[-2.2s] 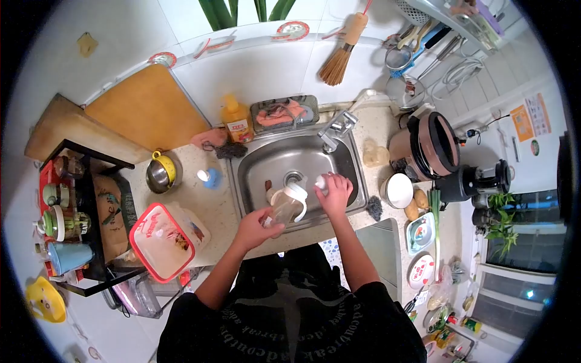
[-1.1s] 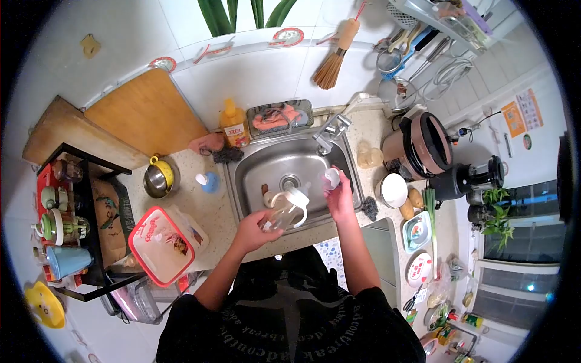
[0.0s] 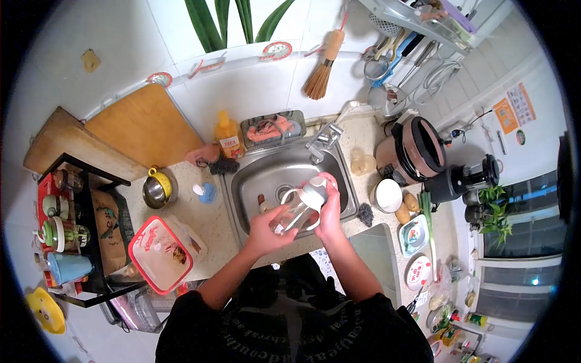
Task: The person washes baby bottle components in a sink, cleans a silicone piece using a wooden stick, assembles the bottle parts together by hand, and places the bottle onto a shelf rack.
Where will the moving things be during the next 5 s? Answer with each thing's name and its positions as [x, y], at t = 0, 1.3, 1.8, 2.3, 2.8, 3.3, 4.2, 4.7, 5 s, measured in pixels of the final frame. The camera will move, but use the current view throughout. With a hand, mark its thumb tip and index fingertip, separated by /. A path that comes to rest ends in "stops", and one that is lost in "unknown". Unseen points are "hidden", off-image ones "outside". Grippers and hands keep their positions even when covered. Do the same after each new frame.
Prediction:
clear baby bottle with white handles: [300, 208] [92, 257] [91, 284] [84, 286] stops
clear bottle cap: [317, 186] [63, 274] [69, 298] [64, 301] [60, 293] hidden hidden hidden hidden
cream bottle collar with handles and brown lid: [263, 205] [263, 205] [263, 205] [263, 205] [263, 205] [264, 205] [289, 195] [306, 176] [311, 172]
left hand: [295, 231]/[289, 207] [103, 268]/[81, 267] [99, 287]/[86, 298] [98, 280]/[86, 299] [120, 266]/[95, 269] [269, 217]/[266, 200] [286, 191]/[281, 186] [303, 169]/[302, 162] [308, 165]/[305, 156]
right hand: [329, 181]/[318, 175] [113, 270]/[104, 258] [97, 285]/[90, 278] [92, 286]/[83, 278] [131, 243]/[121, 236] [305, 200]/[304, 197] [311, 148]/[319, 134] [326, 162]/[316, 159] [331, 160]/[321, 158]

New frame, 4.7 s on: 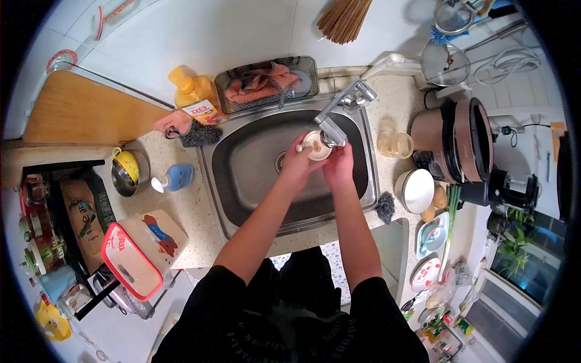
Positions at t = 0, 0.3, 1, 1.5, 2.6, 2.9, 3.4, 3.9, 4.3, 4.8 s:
cream bottle collar with handles and brown lid: [316, 145] [323, 141] [330, 143] [322, 152] [317, 143] [318, 142] [296, 146] [274, 150] [245, 177] [245, 189]
left hand: [311, 147]/[310, 133] [318, 141]/[315, 125] [326, 148]/[323, 131] [320, 146]/[315, 128] [326, 149]/[314, 127] [325, 148]/[317, 129] [318, 140]/[316, 131] [282, 160]/[269, 141] [255, 182]/[238, 169] [254, 195]/[239, 179]
right hand: [345, 138]/[331, 132] [354, 137]/[338, 130] [323, 147]/[325, 136] [335, 141]/[324, 139] [334, 143]/[326, 134] [342, 148]/[335, 141] [336, 156]/[343, 145] [273, 184]/[280, 179] [269, 177]/[277, 179] [329, 134]/[325, 137]

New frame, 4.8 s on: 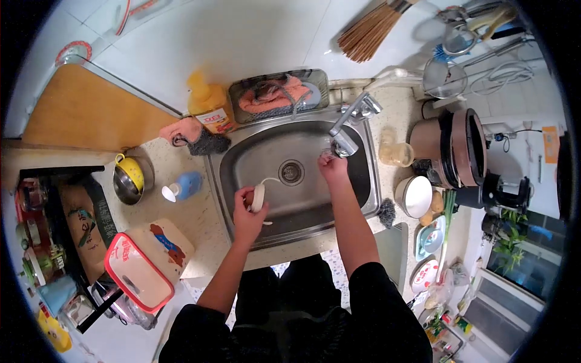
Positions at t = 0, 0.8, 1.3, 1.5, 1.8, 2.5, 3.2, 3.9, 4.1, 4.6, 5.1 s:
cream bottle collar with handles and brown lid: [257, 198] [267, 205] [273, 205] [297, 201] [334, 195] [329, 178] [281, 217] [276, 224] [274, 228] [279, 229] [294, 242]
amber translucent bottle body: [397, 153] [397, 153] [397, 153] [397, 153] [397, 153] [400, 154] [334, 152] [340, 145] [335, 153] [325, 175] [325, 175]
clear silicone nipple: [327, 157] [332, 152] [333, 155] [336, 153] [339, 169] hidden hidden hidden hidden hidden hidden
yellowish silicone straw: hidden hidden hidden hidden hidden hidden hidden [266, 195] [266, 195] [273, 196] [307, 204]
left hand: [265, 204]/[251, 188] [275, 210]/[260, 196] [280, 214]/[268, 193] [299, 212]/[300, 187] [332, 204]/[338, 183] [330, 176]/[335, 162] [278, 218]/[286, 194] [274, 227]/[279, 202] [272, 230]/[278, 204] [277, 236]/[283, 204] [293, 252]/[301, 215]
right hand: [334, 144]/[330, 147] [342, 137]/[325, 138] [330, 154]/[330, 144] [334, 155]/[331, 149] [338, 167]/[336, 165] [401, 161]/[413, 154] [341, 151]/[341, 122] [338, 137]/[342, 114] [333, 157]/[331, 148] [331, 176]/[330, 162] [328, 200]/[328, 187]

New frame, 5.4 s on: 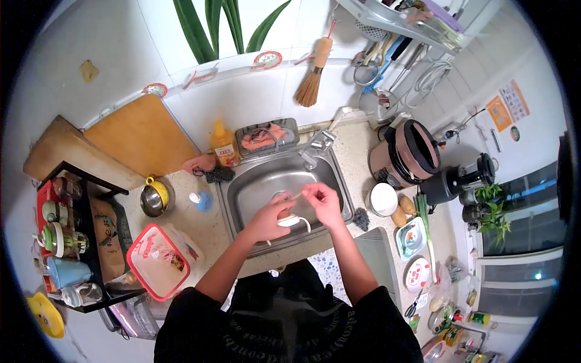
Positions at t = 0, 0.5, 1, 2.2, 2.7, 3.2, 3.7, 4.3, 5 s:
cream bottle collar with handles and brown lid: [288, 221] [286, 226] [305, 216] [297, 205] [295, 202] [299, 214] [299, 223] [301, 227] [293, 219]
yellowish silicone straw: [295, 196] hidden hidden [273, 179] [268, 178] [277, 192] [276, 201] [279, 206] [286, 204]
thin straw cleaning brush: hidden hidden [481, 35] [464, 33] [418, 101] [323, 207] [322, 214] stops
left hand: [285, 228]/[295, 204] [278, 202]/[297, 208] [303, 192]/[315, 198] [291, 188]/[301, 186] [291, 186]/[300, 184] [298, 203]/[306, 199] [299, 211]/[306, 204] [304, 218]/[311, 213] [292, 203]/[299, 203]
right hand: [303, 193]/[303, 186] [303, 201]/[303, 194] [321, 204]/[315, 192] [473, 27]/[472, 28] [357, 166]/[346, 156] [322, 209]/[323, 206] [321, 216]/[322, 214] stops

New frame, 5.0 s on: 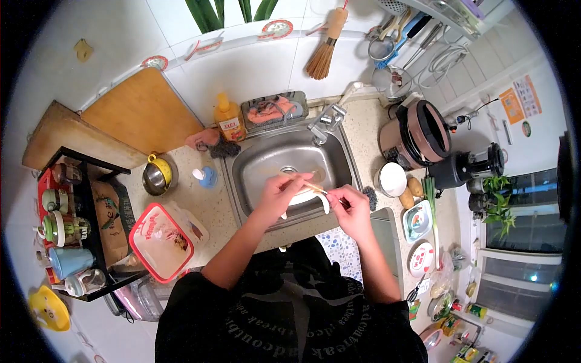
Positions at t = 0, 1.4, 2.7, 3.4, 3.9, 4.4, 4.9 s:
cream bottle collar with handles and brown lid: [303, 197] [299, 193] [302, 193] [306, 204] [302, 198] [275, 180] [280, 181]
yellowish silicone straw: [296, 181] [307, 182] [309, 183] [304, 184] [296, 176] [257, 156] [267, 158]
thin straw cleaning brush: [330, 195] [337, 208] [338, 206] [328, 206] [330, 201] [339, 189] [372, 179]
left hand: [302, 180]/[310, 180] [297, 174]/[306, 173] [300, 177]/[308, 176] [314, 190]/[319, 194] [305, 181]/[312, 184] [269, 158]/[278, 162] [278, 160]/[286, 162]
right hand: [330, 197]/[330, 195] [336, 208]/[335, 208] [335, 209]/[335, 208] [330, 207]/[330, 205] [336, 205]/[337, 205] [365, 208]/[364, 208] [391, 204]/[392, 203]

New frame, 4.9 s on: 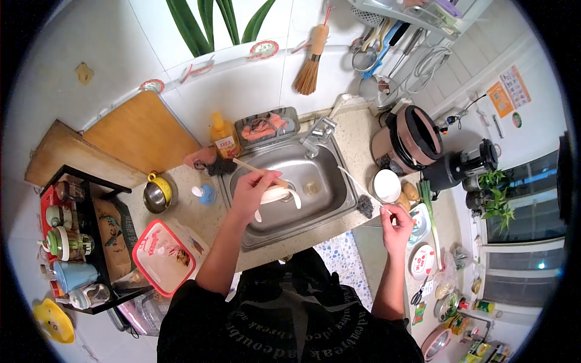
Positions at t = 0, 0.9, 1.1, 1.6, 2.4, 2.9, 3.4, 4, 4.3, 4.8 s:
cream bottle collar with handles and brown lid: [274, 194] [323, 204] [326, 201] [321, 201] [303, 182] [303, 177] [299, 180] [291, 186] [303, 167] [303, 166]
yellowish silicone straw: [261, 172] [317, 186] [314, 180] [310, 183] hidden hidden hidden hidden hidden hidden
thin straw cleaning brush: [361, 186] [494, 33] [477, 22] [470, 21] hidden hidden hidden hidden hidden hidden
left hand: [270, 174]/[279, 176] [323, 186]/[328, 189] [325, 183]/[330, 185] [314, 182]/[321, 184] [298, 171]/[302, 169] [296, 167]/[305, 165] [293, 168]/[303, 166] [282, 180]/[291, 179] [295, 160]/[304, 158] [292, 162]/[303, 159]
right hand: [382, 209]/[383, 208] [517, 48]/[515, 49] [497, 27]/[496, 27] [476, 39]/[476, 37] [313, 139]/[317, 125] [312, 170]/[308, 163] [309, 163]/[309, 156] [311, 148]/[312, 141] [308, 147]/[305, 128] [312, 139]/[314, 120]

